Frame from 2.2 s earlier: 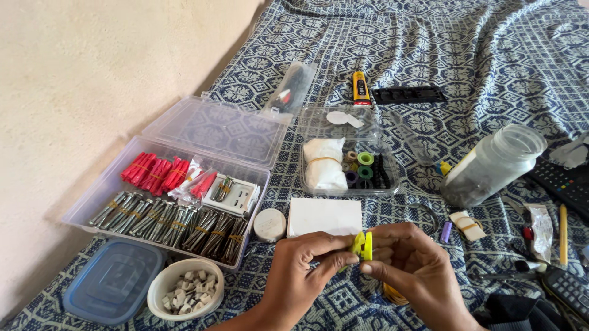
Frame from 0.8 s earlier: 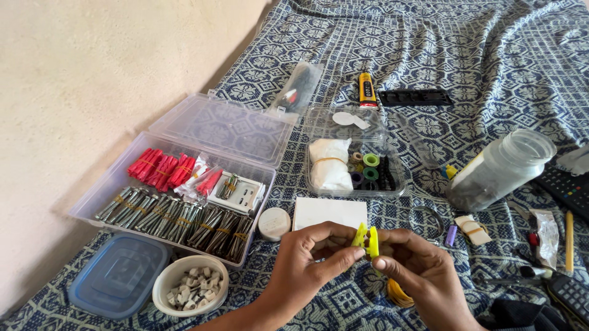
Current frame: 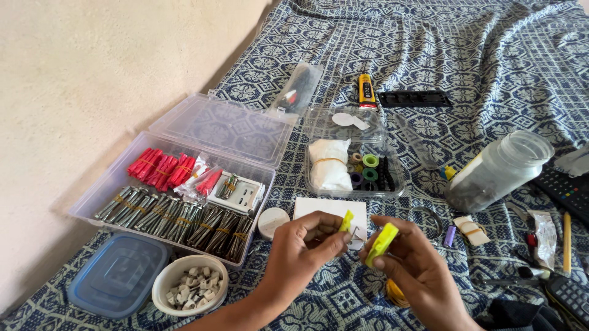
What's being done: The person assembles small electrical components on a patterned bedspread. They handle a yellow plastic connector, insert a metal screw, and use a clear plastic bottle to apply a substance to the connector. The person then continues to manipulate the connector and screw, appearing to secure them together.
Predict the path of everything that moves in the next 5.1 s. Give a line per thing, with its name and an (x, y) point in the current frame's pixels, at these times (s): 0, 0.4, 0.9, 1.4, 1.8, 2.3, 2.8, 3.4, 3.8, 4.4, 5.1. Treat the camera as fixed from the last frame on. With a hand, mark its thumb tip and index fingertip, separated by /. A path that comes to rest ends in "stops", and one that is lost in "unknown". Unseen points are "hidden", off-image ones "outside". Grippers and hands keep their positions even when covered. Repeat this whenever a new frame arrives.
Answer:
yellow plastic clothespin half: (346, 222) (353, 244) (358, 256) (359, 261) (359, 256) (356, 249) (356, 233) (353, 232) (352, 248) (349, 256) (348, 260)
yellow plastic clothespin half: (381, 244) (403, 250) (403, 264) (404, 272) (402, 266) (393, 238) (379, 227) (384, 231) (378, 236) (375, 241) (373, 238)
small metal spring: (356, 235) (361, 243) (367, 261) (369, 266) (368, 260) hidden hidden hidden (356, 257) (362, 255) (366, 256)
left hand: (345, 239)/(347, 230) (350, 247)/(358, 242) (358, 255)/(363, 250) (358, 260)/(364, 256) (362, 262)/(362, 257) (361, 256)/(359, 251) (357, 249)/(359, 233) (355, 247)/(354, 234) (353, 245)/(359, 238) (352, 244)/(361, 234) (353, 241)/(367, 240)
right hand: (378, 258)/(376, 221) (383, 262)/(378, 235) (374, 268)/(373, 248) (378, 271)/(384, 266) (371, 268)/(380, 260) (403, 234)/(374, 221) (395, 233)/(382, 224) (390, 242)/(392, 231) (386, 247)/(387, 231) (382, 250)/(382, 229) (382, 245)/(382, 225)

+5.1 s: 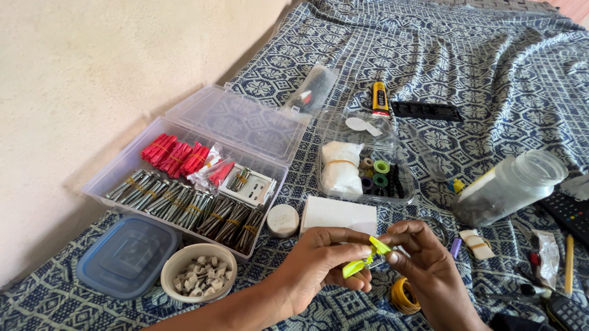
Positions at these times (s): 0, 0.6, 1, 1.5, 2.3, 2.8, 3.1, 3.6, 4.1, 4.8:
yellow plastic clothespin half: (357, 265) (356, 264) (355, 264) (367, 245) (377, 255) (377, 264) (378, 267) (371, 248) (364, 231) (363, 232)
yellow plastic clothespin half: (380, 246) (381, 250) (380, 258) (373, 264) (401, 258) (385, 274) (384, 285) (378, 285) (393, 240) (380, 255)
small metal spring: (375, 262) (373, 263) (369, 265) (376, 246) hidden hidden hidden hidden hidden hidden
left hand: (364, 246)/(377, 246) (361, 245)/(376, 246) (362, 245)/(374, 240) (364, 253)/(372, 234) (371, 267)/(380, 248) (374, 276)/(381, 262) (375, 278)/(386, 266) (368, 278)/(376, 270) (360, 245)/(364, 224) (363, 245)/(367, 224)
right hand: (389, 253)/(390, 233) (387, 256)/(390, 236) (385, 262)/(382, 251) (382, 265)/(384, 252) (392, 288)/(385, 274) (396, 284)/(390, 279) (393, 286)/(387, 275) (392, 286)/(385, 266) (393, 256)/(392, 235) (385, 258)/(383, 226)

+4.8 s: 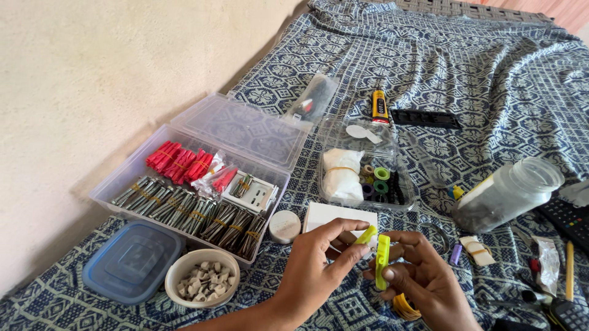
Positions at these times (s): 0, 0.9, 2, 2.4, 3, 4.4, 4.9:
yellow plastic clothespin half: (365, 237) (364, 238) (369, 248) (366, 257) (364, 259) (365, 261) (360, 264)
yellow plastic clothespin half: (382, 261) (376, 265) (386, 260) (388, 261) (386, 262) (388, 265) (396, 264)
left hand: (366, 250)/(370, 230) (367, 251)/(366, 227) (363, 262)/(365, 243) (366, 268)/(367, 242) (364, 272)/(373, 240) (368, 280)/(378, 247) (355, 261)/(362, 253)
right hand: (388, 263)/(385, 231) (379, 272)/(385, 234) (376, 272)/(378, 254) (373, 271)/(376, 258) (370, 271)/(372, 259) (370, 275)/(364, 261) (380, 270)/(376, 253)

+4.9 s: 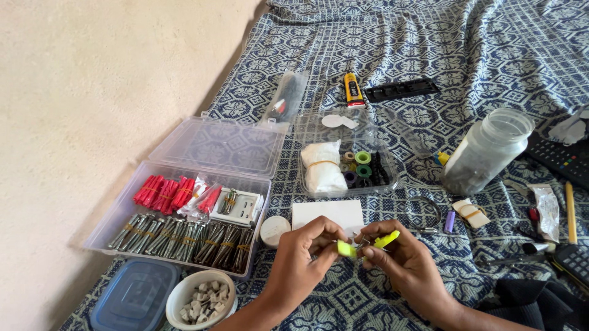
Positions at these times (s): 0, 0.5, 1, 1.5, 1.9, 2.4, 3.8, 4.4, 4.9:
yellow plastic clothespin half: (346, 249) (351, 289) (332, 254) (344, 237) (336, 231) (340, 236) (353, 240) (355, 243) (357, 246)
yellow plastic clothespin half: (386, 240) (389, 233) (387, 236) (372, 242) (373, 234) (370, 240) (371, 249) stops
small metal spring: (363, 243) (358, 233) (374, 230) (365, 230) (365, 227) hidden hidden hidden hidden
left hand: (341, 247)/(346, 238) (350, 288)/(339, 268) (331, 266)/(326, 245) (344, 256)/(347, 238) (336, 240)/(345, 224) (341, 240)/(342, 233) (353, 256)/(342, 237) (355, 261)/(350, 243) (356, 263)/(352, 245)
right hand: (371, 250)/(366, 234) (377, 239)/(371, 224) (383, 234)/(369, 219) (386, 235)/(359, 219) (378, 239)/(368, 221) (378, 240)/(367, 227) (379, 247)/(373, 240) (377, 249)/(370, 241) (375, 254)/(370, 245)

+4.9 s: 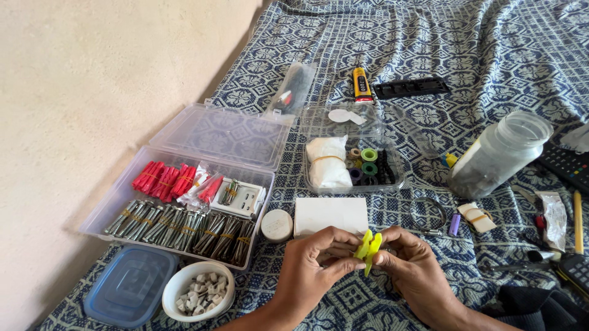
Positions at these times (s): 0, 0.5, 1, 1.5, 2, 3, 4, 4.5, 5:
yellow plastic clothespin half: (364, 246) (362, 255) (362, 257) (354, 247) (346, 239) (345, 238) (351, 229) (349, 225) (356, 235)
yellow plastic clothespin half: (373, 251) (376, 254) (374, 259) (355, 254) (349, 247) (346, 246) (353, 235) (348, 234) (354, 246)
small metal spring: hidden hidden hidden hidden (380, 240) (370, 235) (363, 248) (371, 236) (372, 248)
left hand: (362, 263)/(358, 244) (372, 277)/(362, 255) (372, 276)/(362, 258) (355, 262)/(355, 244) (350, 255)/(346, 237) (350, 250)/(341, 238) (356, 243)/(350, 229) (345, 236)/(341, 221) (351, 247)/(347, 230)
right hand: (380, 254)/(375, 244) (380, 259)/(369, 240) (378, 261)/(373, 250) (380, 249)/(372, 240) (382, 249)/(375, 228) (373, 248)/(364, 224) (368, 257)/(362, 237) (377, 245)/(373, 229) (381, 253)/(377, 246)

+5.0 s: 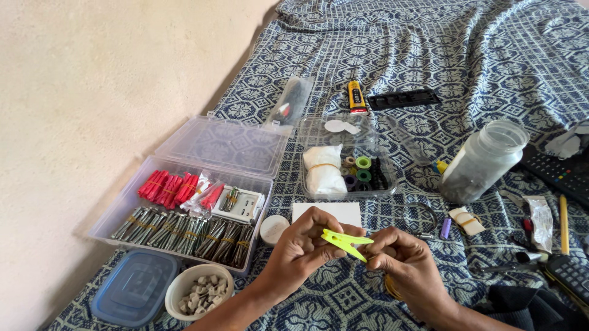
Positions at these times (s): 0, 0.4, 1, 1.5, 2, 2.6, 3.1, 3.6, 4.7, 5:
yellow plastic clothespin half: (349, 237) (350, 239) (359, 256) (360, 260) (353, 249) (350, 244) (342, 232) (351, 239) (352, 251) (351, 248)
yellow plastic clothespin half: (346, 247) (347, 248) (356, 265) (357, 269) (354, 259) (349, 254) (342, 242) (346, 252) (346, 261) (345, 259)
small metal spring: (366, 251) (369, 252) (368, 265) (369, 261) (370, 258) (365, 253) (368, 242) (376, 244) (374, 254) (373, 252)
left hand: (343, 249)/(339, 233) (344, 250)/(341, 234) (352, 264)/(350, 251) (356, 266)/(348, 254) (352, 260)/(342, 247) (343, 249)/(337, 241) (335, 241)/(324, 232) (340, 252)/(334, 242) (337, 260)/(337, 254) (339, 259)/(340, 250)
right hand: (375, 256)/(371, 250) (376, 251)/(369, 245) (375, 263)/(373, 243) (373, 266)/(369, 248) (381, 247)/(374, 237) (374, 252)/(373, 233) (386, 249)/(379, 244) (386, 242)/(386, 231) (383, 246)/(377, 244) (381, 248)/(380, 240)

